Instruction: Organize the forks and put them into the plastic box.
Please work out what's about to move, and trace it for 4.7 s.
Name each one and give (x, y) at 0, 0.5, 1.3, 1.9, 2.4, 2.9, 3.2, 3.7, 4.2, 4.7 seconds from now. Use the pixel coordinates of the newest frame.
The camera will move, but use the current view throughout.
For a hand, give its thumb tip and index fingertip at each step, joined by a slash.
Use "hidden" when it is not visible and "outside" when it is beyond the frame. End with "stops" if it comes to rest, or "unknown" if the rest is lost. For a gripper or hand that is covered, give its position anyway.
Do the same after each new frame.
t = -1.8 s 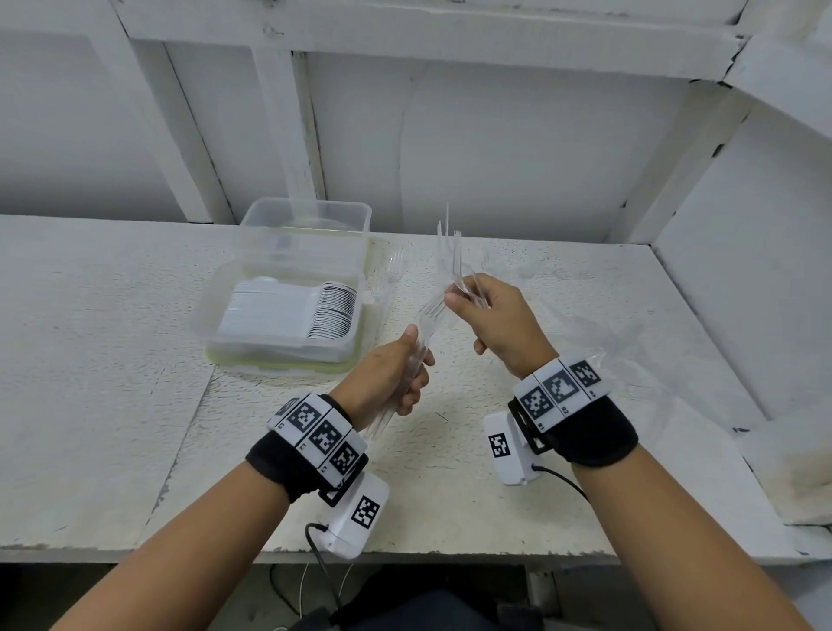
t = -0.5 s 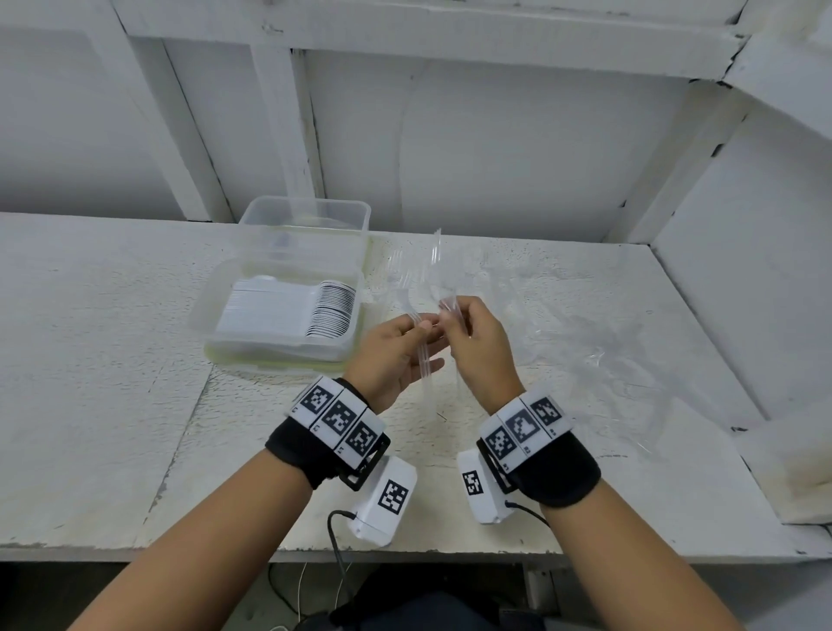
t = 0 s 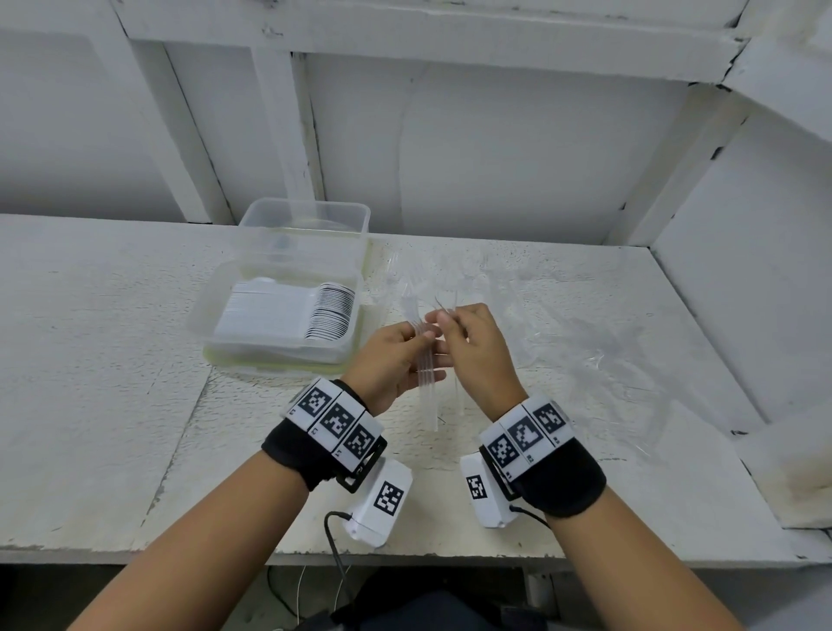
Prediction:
bunch of clear plastic forks: (425, 358) (424, 339) (421, 345) (395, 298) (344, 183) (297, 198) (292, 228) (291, 241) (295, 235) hidden
left hand: (434, 330)/(446, 335) (432, 323)/(444, 328) (430, 326)/(446, 324) (403, 280)/(419, 282) (359, 186)/(371, 189) (233, 195)/(227, 205) (242, 222)/(242, 228) (244, 220)/(243, 226) (242, 191)/(240, 206) (412, 239)/(416, 251)
right hand: (444, 307)/(429, 310) (439, 317)/(435, 320) (441, 312)/(438, 308) (407, 286)/(406, 262) (370, 211)/(367, 194) (329, 194)/(332, 202) (333, 217)/(326, 216) (321, 232)/(322, 235) (328, 212)/(317, 206) (451, 269)/(440, 250)

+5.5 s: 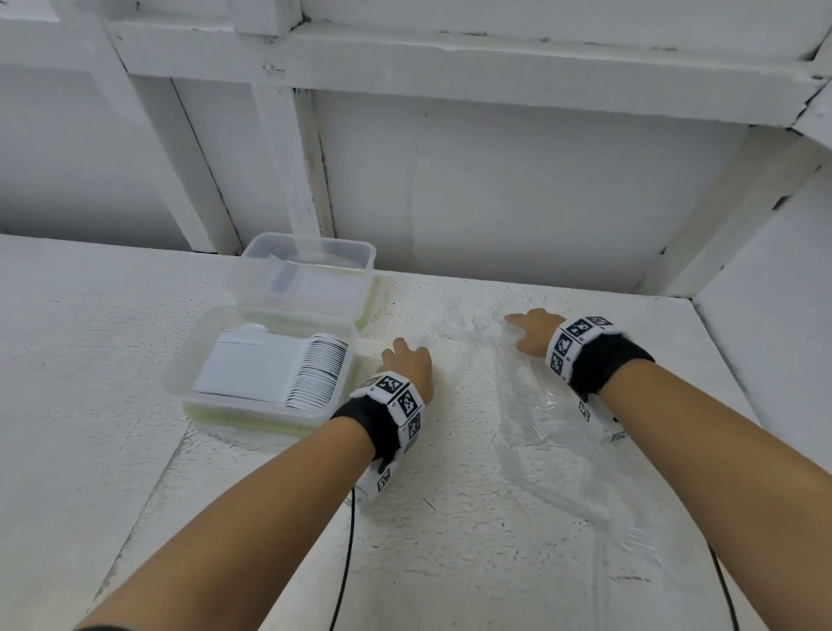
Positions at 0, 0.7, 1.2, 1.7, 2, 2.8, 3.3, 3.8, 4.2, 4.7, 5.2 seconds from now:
bunch of clear plastic forks: hidden (418, 400) (382, 370) (462, 357) (483, 357) (398, 363) (404, 341) (449, 327) (434, 318) (408, 353) (411, 385)
few clear plastic forks: hidden hidden hidden (567, 345) (586, 384) (468, 339) (469, 346) (543, 342) (518, 355) (483, 336) (516, 267)
left hand: (410, 377)/(414, 368) (412, 412)/(402, 425) (386, 383)/(381, 390) (461, 367)/(459, 376) (510, 382)/(481, 381) (405, 377)/(404, 379) (407, 361)/(410, 355) (463, 339)/(444, 354) (440, 340)/(433, 349) (413, 357)/(424, 362) (419, 389)/(429, 390)
right hand: (516, 340)/(510, 312) (494, 356)/(489, 351) (427, 379)/(445, 379) (561, 340)/(547, 347) (581, 383)/(566, 388) (466, 333)/(479, 345) (469, 342)/(472, 354) (541, 337)/(535, 334) (513, 356)/(514, 364) (478, 344)/(480, 342) (500, 272)/(506, 279)

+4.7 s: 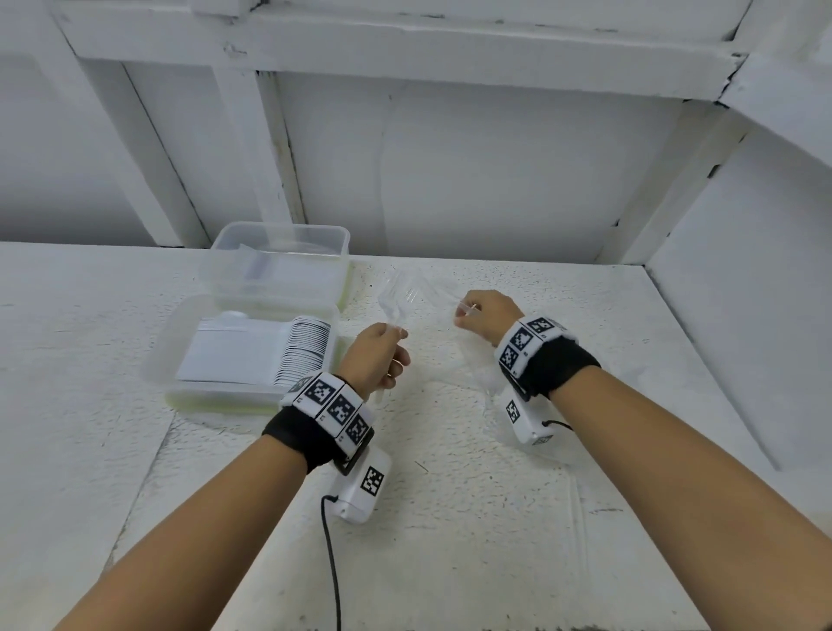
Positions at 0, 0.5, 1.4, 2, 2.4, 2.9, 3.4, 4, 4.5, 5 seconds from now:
bunch of clear plastic forks: (391, 328) (398, 354) (414, 414) (401, 381) (403, 390) (405, 396) (408, 408) (414, 406) (405, 401) (387, 390)
few clear plastic forks: (460, 308) (488, 235) (457, 322) (452, 336) (436, 383) (426, 376) hidden hidden hidden hidden
left hand: (396, 331)/(407, 335) (406, 357)/(415, 358) (423, 382)/(424, 424) (412, 371)/(418, 404) (407, 378)/(422, 394) (411, 374)/(431, 382) (422, 387)/(434, 390) (425, 384)/(443, 394) (416, 380)/(424, 384) (411, 384)/(412, 382)
right hand: (457, 316)/(458, 315) (474, 240)/(479, 248) (442, 338)/(445, 328) (443, 337)/(455, 333) (431, 374)/(429, 366) (421, 379)/(411, 366) (440, 379)/(425, 359) (425, 367)/(411, 363) (427, 365)/(420, 363) (409, 369)/(394, 353)

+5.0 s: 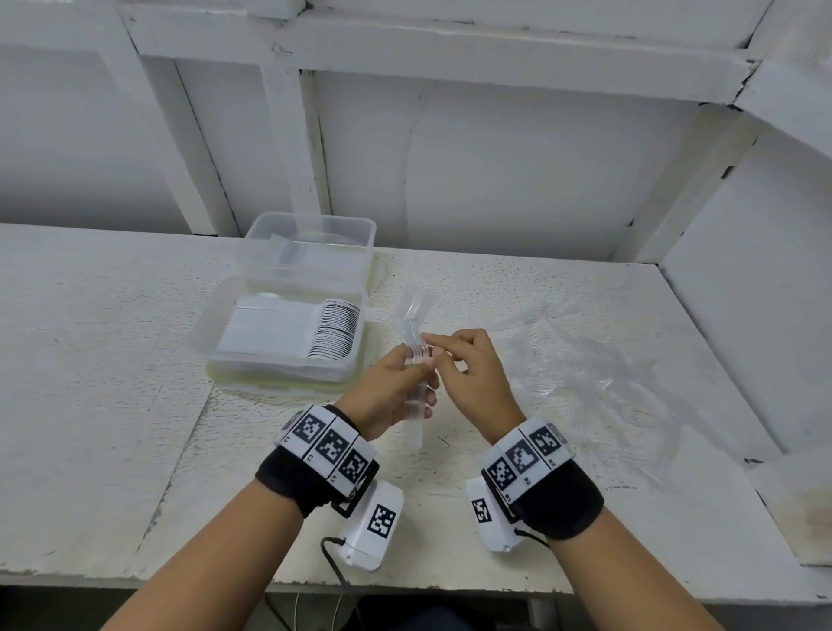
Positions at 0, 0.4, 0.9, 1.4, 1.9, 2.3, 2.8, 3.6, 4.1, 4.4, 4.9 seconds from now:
bunch of clear plastic forks: (416, 364) (425, 368) (413, 374) (386, 361) (366, 288) (313, 232) (296, 256) (296, 258) hidden hidden hidden
left hand: (438, 359)/(440, 358) (444, 389)/(436, 390) (414, 384)/(384, 395) (392, 375)/(363, 367) (293, 240)/(298, 242) (233, 220)/(233, 230) (245, 240)/(241, 249) (252, 242)/(244, 251) (290, 210)/(293, 213) (439, 301)/(442, 299) (482, 374)/(486, 357)
right hand: (436, 346)/(422, 331) (434, 307)/(443, 291) (434, 323)/(442, 335) (409, 359)/(392, 337) (406, 290)/(394, 277) (358, 232)/(350, 225) (329, 261)/(323, 260) (323, 268)/(320, 258) (421, 284)/(416, 272) (515, 373)/(515, 360) (563, 434)/(559, 419)

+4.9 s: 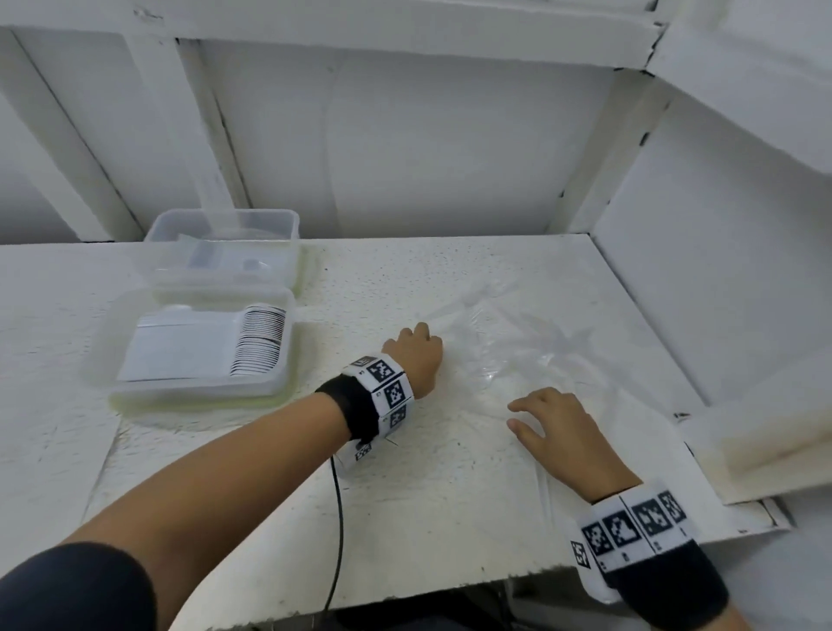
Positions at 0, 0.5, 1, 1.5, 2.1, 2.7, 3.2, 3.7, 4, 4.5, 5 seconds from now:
bunch of clear plastic forks: hidden (404, 367) (354, 370) (397, 299) (404, 323) (356, 344) (434, 256) (458, 295) (408, 286) (358, 293) (340, 315)
few clear plastic forks: hidden hidden (448, 375) (491, 367) (554, 262) (430, 313) (529, 338) (550, 293) (509, 308) (493, 257) (487, 252)
left hand: (425, 365)/(429, 346) (382, 382)/(394, 377) (342, 378)/(348, 386) (389, 306)/(390, 317) (399, 340)/(391, 336) (347, 358)/(349, 371) (427, 266)/(424, 281) (458, 304)/(440, 316) (403, 301)/(402, 315) (359, 307)/(370, 316) (361, 310)/(373, 334)
right hand: (508, 417)/(504, 400) (491, 386)/(487, 379) (443, 381)/(447, 383) (498, 367)/(482, 372) (545, 258)/(534, 258) (429, 314)/(431, 312) (502, 323)/(498, 327) (545, 310)/(539, 316) (499, 321)/(514, 321) (485, 274)/(497, 284) (446, 263)/(449, 264)

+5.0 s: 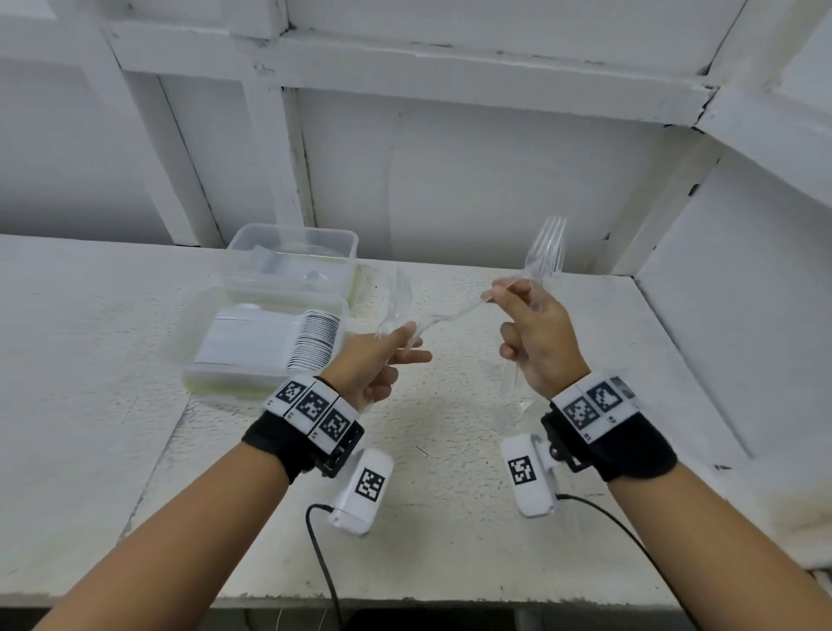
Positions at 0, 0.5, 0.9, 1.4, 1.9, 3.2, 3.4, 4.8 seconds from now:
bunch of clear plastic forks: (393, 325) (372, 337) (380, 342) (407, 346) (411, 362) (411, 376) (412, 372) (410, 384)
few clear plastic forks: (533, 280) (443, 343) (443, 346) (488, 322) (463, 321) (474, 321) (473, 322) (439, 344)
left hand: (411, 322)/(419, 346) (399, 355)/(392, 366) (378, 315)/(403, 361) (409, 343)/(418, 360) (420, 347)/(413, 369) (419, 349)/(442, 376) (421, 351)/(439, 372) (419, 359)/(429, 364)
right hand: (494, 287)/(497, 288) (437, 363)/(442, 324) (447, 362)/(433, 343) (456, 324)/(454, 327) (428, 328)/(434, 341) (455, 310)/(446, 292) (450, 315)/(456, 303) (438, 340)/(435, 327)

